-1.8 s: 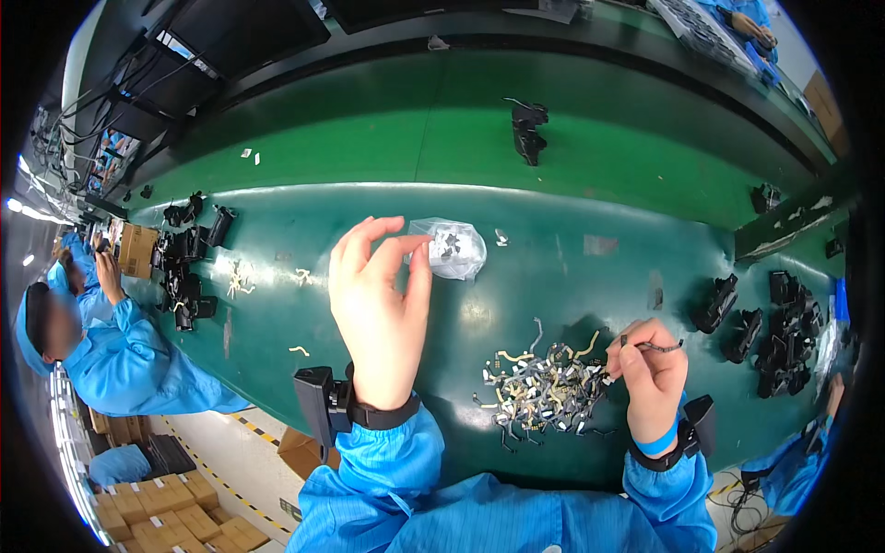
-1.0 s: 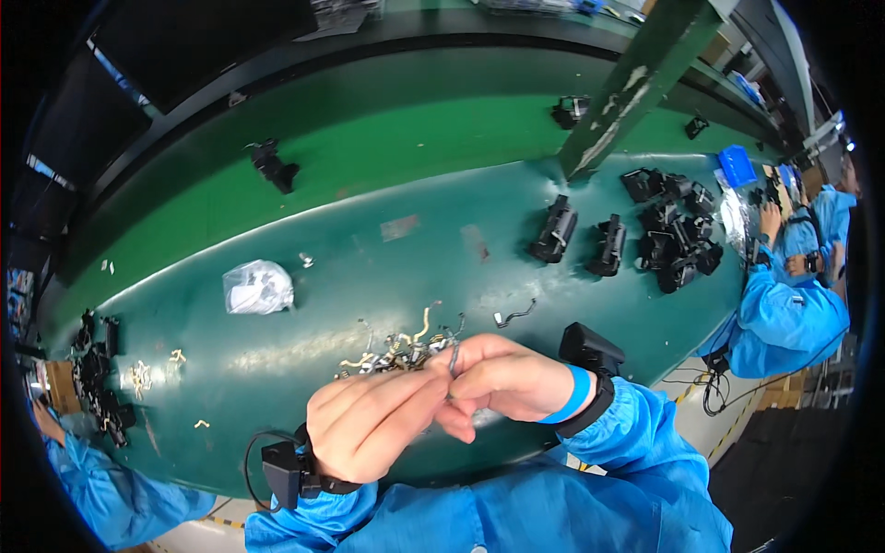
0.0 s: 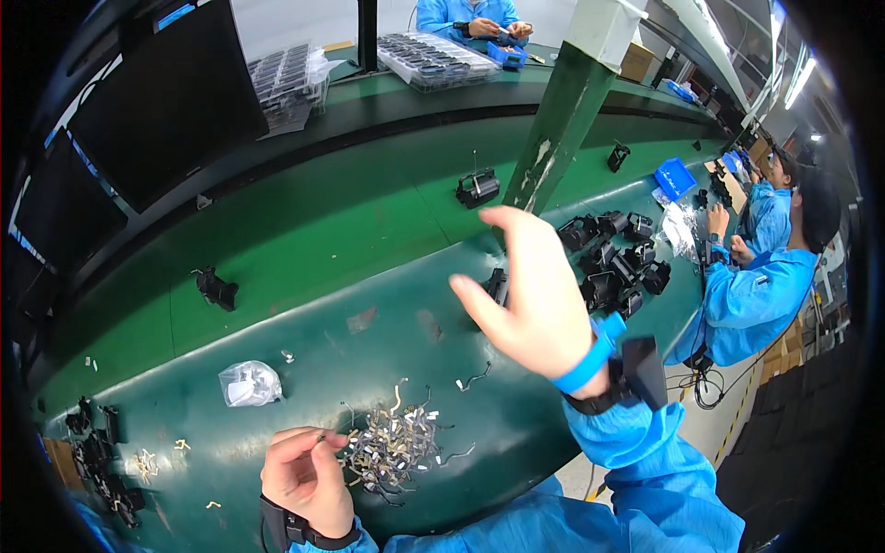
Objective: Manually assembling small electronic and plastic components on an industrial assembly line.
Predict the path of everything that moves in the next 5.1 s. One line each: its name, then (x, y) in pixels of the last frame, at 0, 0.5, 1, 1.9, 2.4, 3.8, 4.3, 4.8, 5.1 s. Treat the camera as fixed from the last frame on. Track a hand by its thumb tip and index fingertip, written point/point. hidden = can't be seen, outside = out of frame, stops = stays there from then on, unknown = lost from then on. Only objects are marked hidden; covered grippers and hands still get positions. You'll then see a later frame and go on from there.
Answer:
black plastic housing: (477, 188) (456, 191) (408, 401) (407, 378) (412, 377) (395, 391) (395, 396) stops
short wire with small circuit board: (332, 437) (280, 373) (281, 332) (366, 370) (390, 366) (380, 376) (382, 375) (392, 374) (397, 376)
left hand: (326, 438)/(316, 436) (284, 425)/(275, 408) (368, 405)/(266, 358) (319, 472)/(347, 390) (340, 451)/(388, 385) (346, 448)/(375, 393) (360, 435)/(373, 390) (385, 437)/(386, 392) (407, 431)/(383, 397)
right hand: (465, 282)/(497, 212) (476, 169)/(497, 167) (419, 365)/(384, 390) (408, 421)/(427, 341) (404, 423)/(430, 340) (409, 431)/(403, 359) (408, 443)/(401, 363) (411, 435)/(397, 364) (412, 434)/(390, 373)

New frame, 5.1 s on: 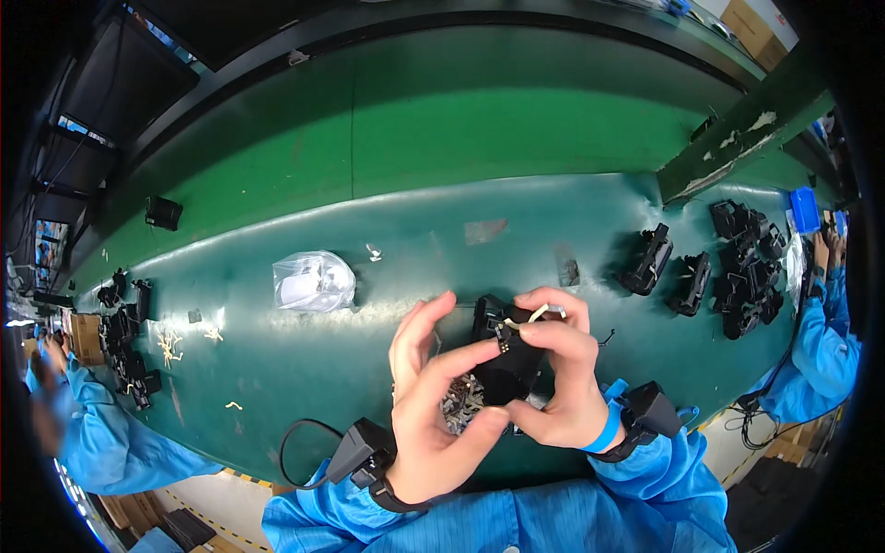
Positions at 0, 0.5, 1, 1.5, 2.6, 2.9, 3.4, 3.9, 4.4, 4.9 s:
black plastic housing: (507, 354) (485, 368) (496, 374) (496, 381) (490, 368) (488, 362) (491, 355) (488, 363) (493, 366) (504, 356)
short wire with small circuit board: (517, 324) (513, 356) (537, 351) (523, 366) (501, 377) (502, 376) (503, 368) (498, 376) (518, 377) (538, 361)
left hand: (508, 401)/(492, 348) (511, 398)/(472, 357) (522, 415)/(496, 356) (510, 432)/(492, 358) (488, 377)/(484, 376) (490, 374)/(481, 368) (474, 370)/(468, 335) (474, 381)/(471, 370) (474, 384)/(481, 374) (483, 379)/(503, 364)
right hand: (502, 393)/(517, 323) (540, 360)/(537, 322) (546, 353)/(546, 336) (550, 370)/(545, 356) (508, 406)/(512, 375) (508, 398)/(515, 367) (514, 391)/(524, 366) (511, 402)/(519, 370) (507, 409)/(522, 352) (519, 387)/(527, 330)

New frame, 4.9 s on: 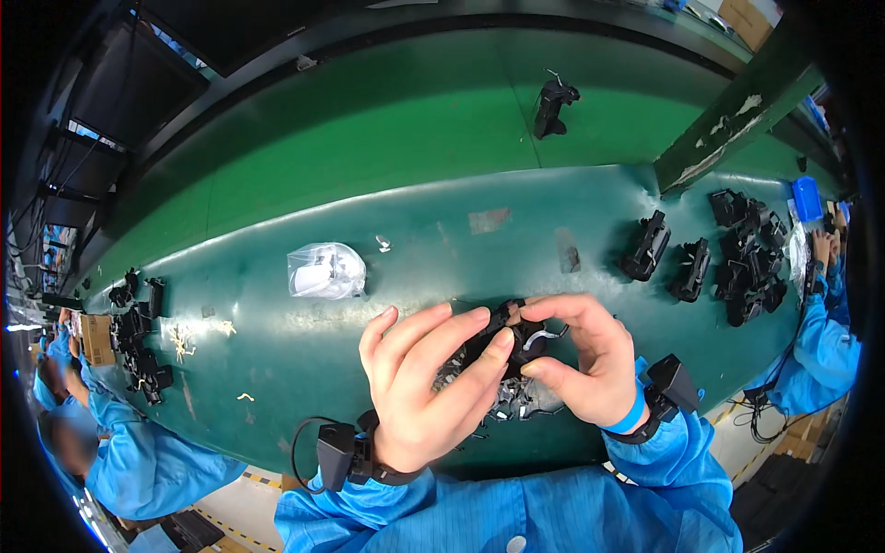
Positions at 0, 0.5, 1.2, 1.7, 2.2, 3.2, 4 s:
black plastic housing: (507, 340) (496, 366) (564, 104) (326, 149) stops
short wire with small circuit board: (536, 336) (524, 353) (404, 219) (324, 133) stops
short wire with small circuit board: hidden hidden (585, 337) (585, 337) hidden hidden (505, 319)
left hand: (487, 361)/(504, 343) (479, 362)/(488, 339) (427, 320)/(425, 292) (465, 343)/(463, 322) (498, 363)/(503, 341) (493, 349)/(493, 350) (490, 342)/(492, 348)
right hand: (521, 368)/(528, 311) (519, 385)/(512, 321) (565, 81)/(590, 55) (590, 100)/(606, 70) (575, 337)/(574, 325) (512, 355)/(485, 305) (518, 347)/(518, 339)

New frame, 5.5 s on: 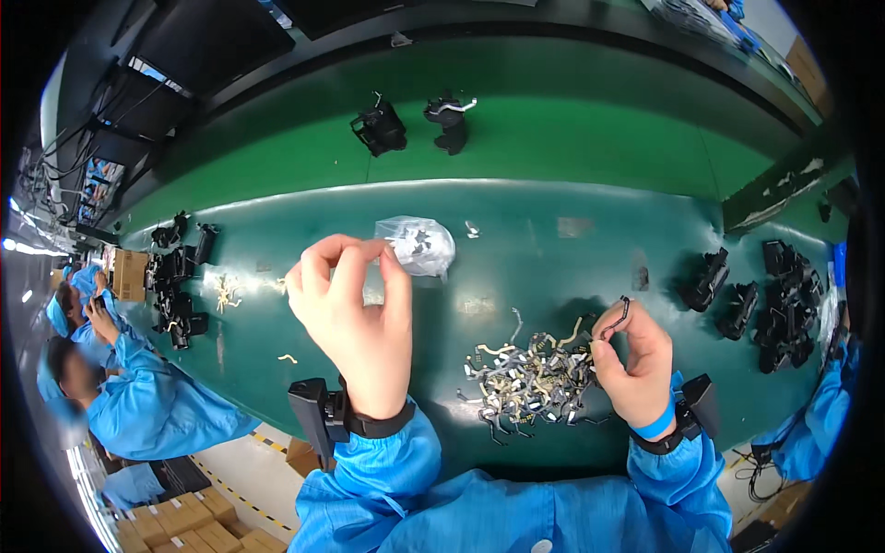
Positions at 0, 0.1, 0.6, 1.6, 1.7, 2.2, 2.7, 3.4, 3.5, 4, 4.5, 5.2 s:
black plastic housing: (705, 279) (705, 279) (705, 279) (706, 276) (697, 285) (566, 342) (578, 323) (600, 321) (602, 320) (592, 315) (561, 347) (547, 347)
short wire with small circuit board: (618, 319) (614, 312) (597, 333) (534, 338) (529, 323) (508, 285) (533, 302) (612, 298) (614, 297) (596, 294) (545, 326) (546, 331)
left hand: (394, 266)/(394, 260) (383, 256)/(380, 252) (567, 371)/(584, 346) (522, 341)/(518, 332) (519, 342)/(507, 316) (532, 330)/(492, 280) (491, 400)/(498, 301) (517, 389)/(582, 330) (516, 390)/(583, 335) (479, 368)/(560, 327) (541, 350)/(501, 334) (533, 337)/(494, 331)
right hand: (591, 346)/(605, 340) (591, 345)/(604, 337) (598, 349)/(593, 362) (689, 300)/(735, 239) (666, 317)/(723, 239) (592, 339)/(550, 301) (551, 370)/(613, 287) (557, 367)/(635, 286) (557, 366)/(637, 284) (565, 357)/(622, 277) (534, 387)/(588, 320) (528, 389)/(555, 331)

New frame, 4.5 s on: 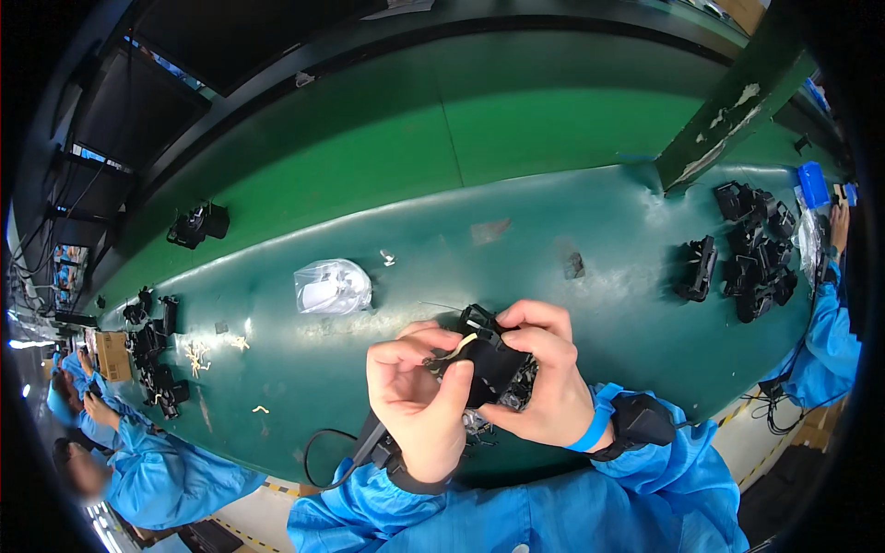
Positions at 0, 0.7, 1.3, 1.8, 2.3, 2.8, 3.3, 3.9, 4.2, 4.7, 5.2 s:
black plastic housing: (489, 359) (475, 363) (492, 341) (496, 335) (513, 326) (496, 353) (482, 369) (489, 355) (486, 363) (482, 363) (477, 370)
short wire with small circuit board: (458, 347) (467, 349) (491, 300) (492, 308) (512, 298) (495, 333) (486, 329) (488, 330) (489, 331) (478, 331) (475, 337)
left hand: (469, 367)/(422, 360) (458, 356)/(416, 358) (481, 377)/(475, 327) (493, 380)/(485, 334) (501, 403)/(496, 341) (462, 360)/(456, 366) (473, 364)/(457, 364) (471, 364)/(465, 365) (471, 366)/(464, 368) (474, 372)/(463, 370) (465, 364)/(462, 377)
right hand: (482, 399)/(506, 331) (478, 402)/(475, 347) (483, 388)/(516, 300) (490, 380)/(511, 302) (507, 365)/(508, 313) (501, 380)/(475, 355) (487, 401)/(480, 342) (498, 385)/(475, 353) (499, 396)/(473, 358) (503, 396)/(475, 358) (494, 406)/(469, 356)

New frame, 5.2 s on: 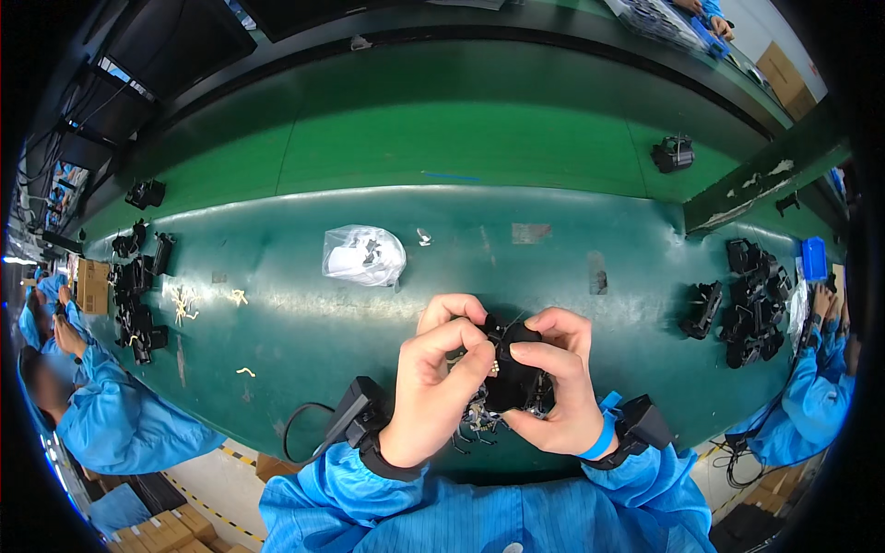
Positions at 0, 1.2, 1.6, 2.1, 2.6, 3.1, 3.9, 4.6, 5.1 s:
short wire with small circuit board: (506, 332) (540, 316) (532, 340) (528, 336) (526, 332) (522, 333) (515, 342) (510, 332) (522, 336)
left hand: (493, 357)/(487, 370) (514, 365)/(500, 345) (509, 376)/(506, 367) (484, 373)/(491, 363) (504, 371)/(502, 361) (484, 372)/(485, 361) (481, 367)/(475, 355) stops
right hand: (505, 404)/(506, 350) (508, 395)/(530, 355) (500, 392)/(511, 387) (491, 402)/(509, 376) (479, 406)/(528, 347) (485, 408)/(515, 352) (496, 407)/(512, 359) (505, 408)/(518, 362) (509, 410)/(519, 361)

